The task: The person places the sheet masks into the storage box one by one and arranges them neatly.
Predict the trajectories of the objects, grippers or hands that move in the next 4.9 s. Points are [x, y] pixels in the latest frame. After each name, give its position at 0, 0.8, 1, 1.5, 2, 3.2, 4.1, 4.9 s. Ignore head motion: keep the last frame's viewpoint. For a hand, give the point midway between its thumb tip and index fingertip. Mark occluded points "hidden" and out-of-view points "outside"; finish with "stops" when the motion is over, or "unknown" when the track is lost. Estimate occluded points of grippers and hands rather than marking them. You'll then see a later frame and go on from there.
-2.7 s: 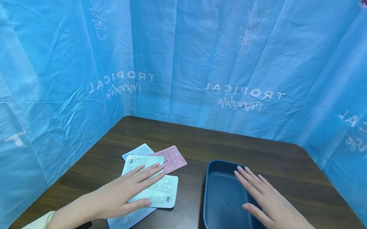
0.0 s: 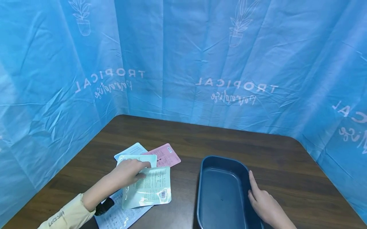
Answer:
mint green sheet mask packet: [147, 187] [200, 167] [215, 181] [227, 192] [233, 197] [232, 202] stops
light blue sheet mask packet: [119, 212] [119, 212] [119, 212] [119, 212] [119, 212] [119, 212] [119, 212] [128, 206]
left hand: [148, 174] [186, 157] [199, 168] [213, 181] [220, 189] [207, 179] [136, 191] [130, 197]

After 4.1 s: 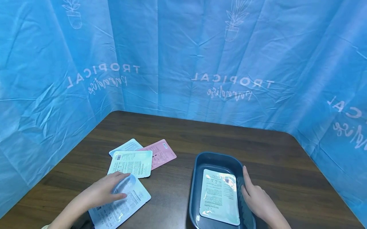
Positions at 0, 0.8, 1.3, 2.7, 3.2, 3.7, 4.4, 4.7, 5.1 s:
light blue sheet mask packet: [120, 204] [120, 202] [121, 200] [179, 170] [206, 178] [220, 186] [226, 196] [226, 197] [223, 199]
left hand: [130, 187] [124, 194] [126, 187] [166, 159] [192, 166] [206, 174] [217, 182] [221, 183] [219, 189]

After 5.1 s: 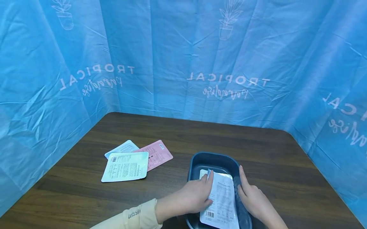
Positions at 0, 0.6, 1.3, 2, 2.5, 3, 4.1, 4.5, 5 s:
mint green sheet mask packet: [126, 167] [126, 167] [126, 167] [126, 167] [126, 167] [128, 165] [127, 166] [130, 166] [147, 163]
left hand: [215, 189] [213, 198] [207, 202] [161, 161] [132, 166] [130, 164] [128, 156] [129, 156] [147, 156]

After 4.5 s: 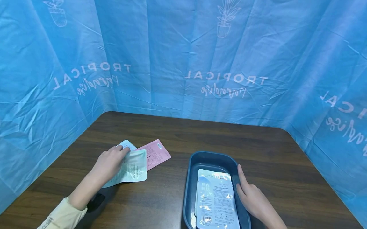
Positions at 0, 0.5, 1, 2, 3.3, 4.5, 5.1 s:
mint green sheet mask packet: [127, 168] [143, 166] [182, 171] [211, 193] [220, 204] stops
left hand: [126, 157] [144, 156] [173, 158] [198, 179] [210, 203] [210, 209] [150, 150]

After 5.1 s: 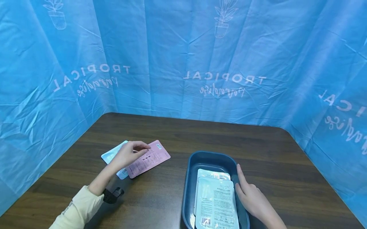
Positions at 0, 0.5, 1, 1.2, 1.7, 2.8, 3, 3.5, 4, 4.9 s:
light blue sheet mask packet: [114, 154] [114, 154] [121, 159] [121, 158] [122, 159] [128, 155] [138, 160] [173, 173] [199, 187] [214, 202]
left hand: [149, 150] [115, 150] [114, 157] [115, 157] [115, 155] [117, 135] [132, 136] [164, 146] [190, 159] [208, 176]

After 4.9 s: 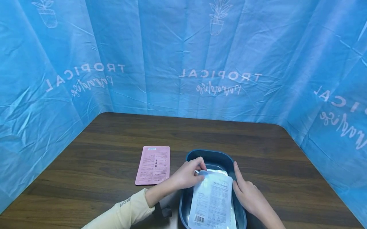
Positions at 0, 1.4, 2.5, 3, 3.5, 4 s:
light blue sheet mask packet: [211, 200] [211, 204] [216, 209] stops
pink sheet mask packet: [154, 165] [154, 165] [154, 165] [150, 166] [148, 170] [165, 151]
left hand: [205, 175] [206, 188] [170, 177] [165, 172] [158, 158] [160, 138]

